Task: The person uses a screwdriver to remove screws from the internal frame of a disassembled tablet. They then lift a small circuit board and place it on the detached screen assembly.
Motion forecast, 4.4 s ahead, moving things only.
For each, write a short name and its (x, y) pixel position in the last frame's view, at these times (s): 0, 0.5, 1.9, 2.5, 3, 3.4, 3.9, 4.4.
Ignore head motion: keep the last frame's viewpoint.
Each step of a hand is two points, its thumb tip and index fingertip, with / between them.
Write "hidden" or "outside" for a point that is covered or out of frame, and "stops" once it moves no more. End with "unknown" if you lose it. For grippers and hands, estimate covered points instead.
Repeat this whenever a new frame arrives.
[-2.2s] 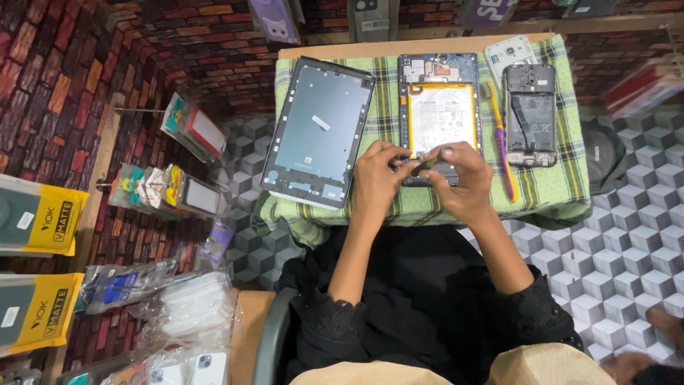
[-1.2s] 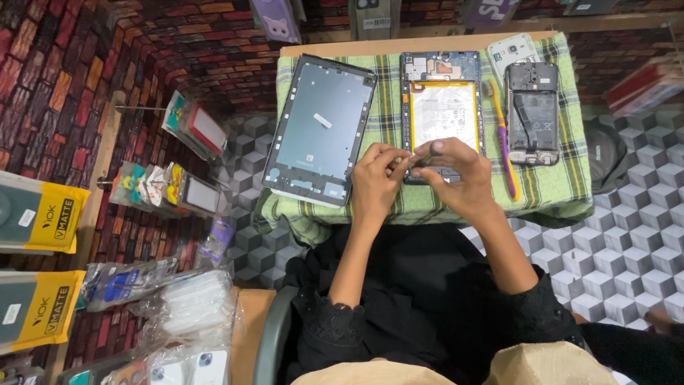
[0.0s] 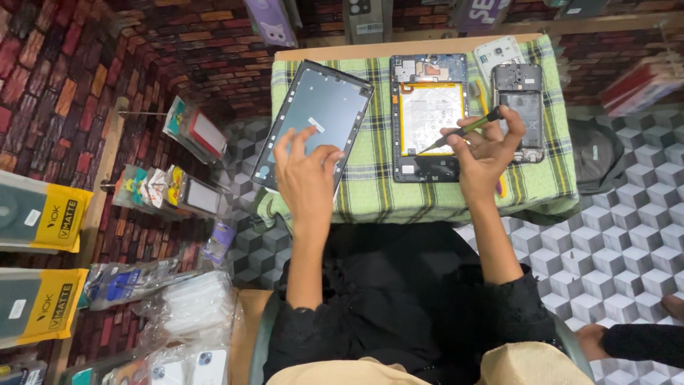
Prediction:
green and black screwdriver: (462, 130) (465, 134) (431, 128) (434, 134) (442, 134) (437, 139) (437, 143) (444, 142)
left hand: (337, 156)/(335, 152) (403, 151)/(400, 140) (413, 156)/(410, 150) (414, 158)/(407, 152) (413, 158)/(405, 151) (411, 159)/(405, 153) (408, 164)/(403, 157) (414, 154)/(408, 155)
right hand: (451, 137)/(499, 112) (451, 142)/(501, 117) (426, 139)/(446, 107) (430, 144)/(457, 116) (441, 143)/(466, 112) (437, 148)/(462, 126) (442, 147)/(463, 118) (438, 145)/(467, 120)

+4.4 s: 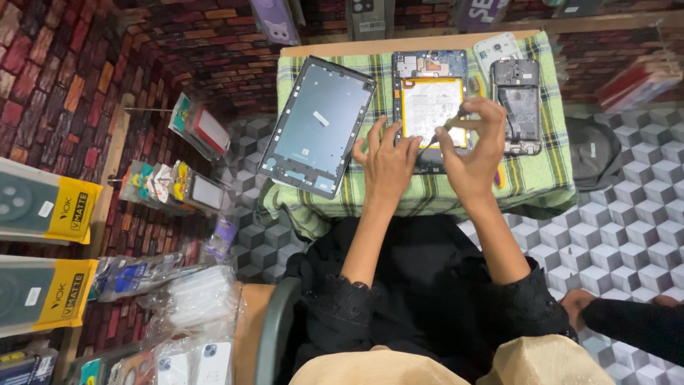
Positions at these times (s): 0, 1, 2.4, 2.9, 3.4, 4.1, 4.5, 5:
green and black screwdriver: (447, 127) (452, 118) (456, 122) (464, 121) (455, 125) (452, 128) (447, 121) (464, 120)
right hand: (441, 131)/(469, 105) (447, 128)/(475, 97) (445, 132)/(481, 101) (449, 131)/(491, 102) (444, 134)/(480, 107) (439, 137)/(472, 111) (440, 132)/(466, 99) (454, 130)/(494, 101)

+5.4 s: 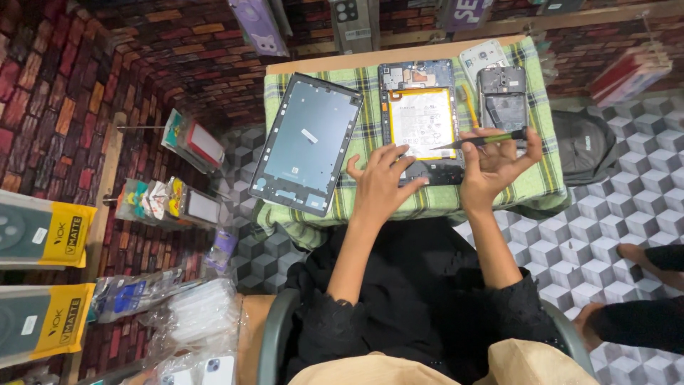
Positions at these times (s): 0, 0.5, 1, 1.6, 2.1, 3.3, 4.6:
left hand: (423, 182)/(411, 163) (419, 184)/(413, 158) (408, 184)/(419, 157) (407, 176)/(416, 156) (424, 180)/(446, 154) (404, 179)/(417, 145) (411, 178)/(433, 155)
right hand: (466, 144)/(525, 132) (474, 141)/(537, 129) (477, 141)/(538, 127) (474, 142)/(535, 122) (474, 140)/(535, 123) (473, 140)/(533, 121) (470, 144)/(529, 122)

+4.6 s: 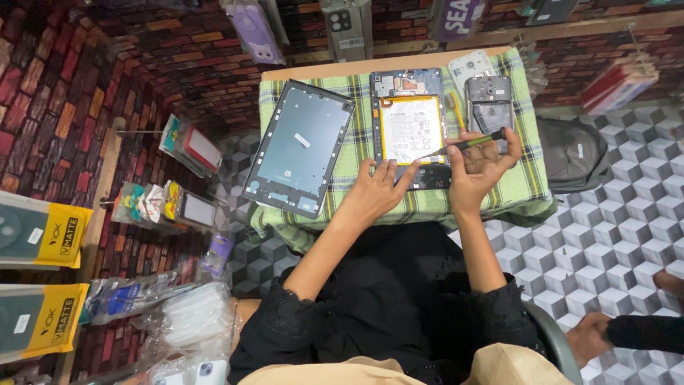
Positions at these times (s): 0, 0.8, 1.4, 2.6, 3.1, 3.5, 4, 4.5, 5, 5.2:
green and black screwdriver: (466, 144) (468, 146) (469, 144) (431, 146) (411, 143) (421, 138) (448, 150) (427, 153) (418, 153) (409, 152)
left hand: (396, 181)/(416, 159) (393, 181)/(403, 160) (388, 183)/(390, 172) (391, 180)/(386, 177) (388, 184)/(386, 174) (388, 184)/(386, 174) (385, 189)/(387, 174) (385, 192)/(388, 179) stops
right hand: (451, 149)/(505, 128) (452, 150)/(507, 129) (452, 148)/(506, 131) (419, 157)/(450, 129) (407, 151)/(419, 121) (417, 148)/(433, 121) (435, 155)/(481, 136) (415, 161)/(443, 140) (408, 159)/(432, 136) (408, 160)/(426, 137)

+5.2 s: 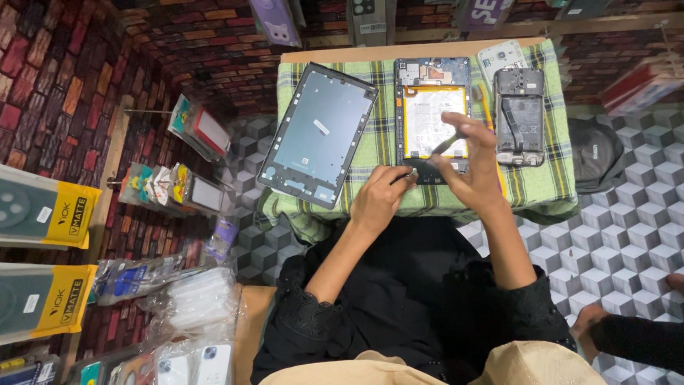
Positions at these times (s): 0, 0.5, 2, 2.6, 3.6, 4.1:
green and black screwdriver: (444, 145) (442, 141) (450, 148) (493, 153) (484, 154) (486, 157)
left hand: (410, 186)/(415, 175) (412, 186)/(414, 179) (413, 188)/(411, 171) (387, 181)/(390, 174) (422, 188)/(418, 156) (417, 185)/(416, 155)
right hand: (439, 154)/(466, 130) (439, 147)/(460, 120) (446, 155)/(478, 131) (476, 159)/(533, 137) stops

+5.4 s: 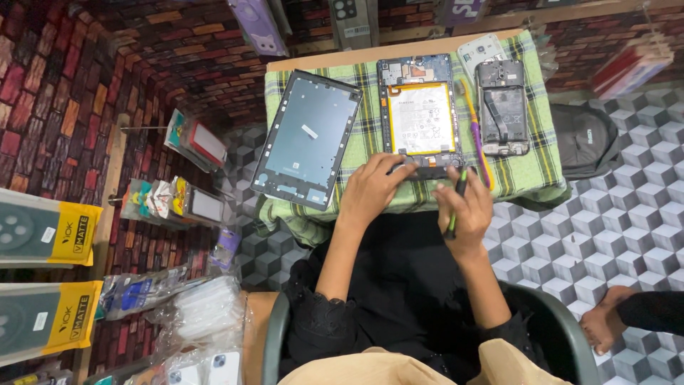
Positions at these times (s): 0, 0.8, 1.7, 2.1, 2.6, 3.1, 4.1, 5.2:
green and black screwdriver: (456, 199) (503, 145) (442, 164) (432, 163) (317, 118) (427, 70) (420, 60) (421, 16)
black plastic cover plate: (430, 169) (499, 125) stops
small blue circuit board: hidden (424, 171) (424, 171) (421, 171) (322, 135) (324, 128) stops
left hand: (396, 179)/(413, 162) (402, 173)/(399, 152) (401, 170)/(398, 149) (400, 169)/(397, 150) (391, 168)/(387, 155) (396, 166)/(396, 150) (397, 68)/(397, 46) (377, 73)/(379, 56)
right hand: (439, 189)/(442, 189) (489, 131)/(491, 128) (444, 171)/(427, 159) (432, 168)/(423, 165) (331, 125)/(314, 123) (412, 71)/(414, 65) (416, 79)/(410, 52) (415, 29)/outside

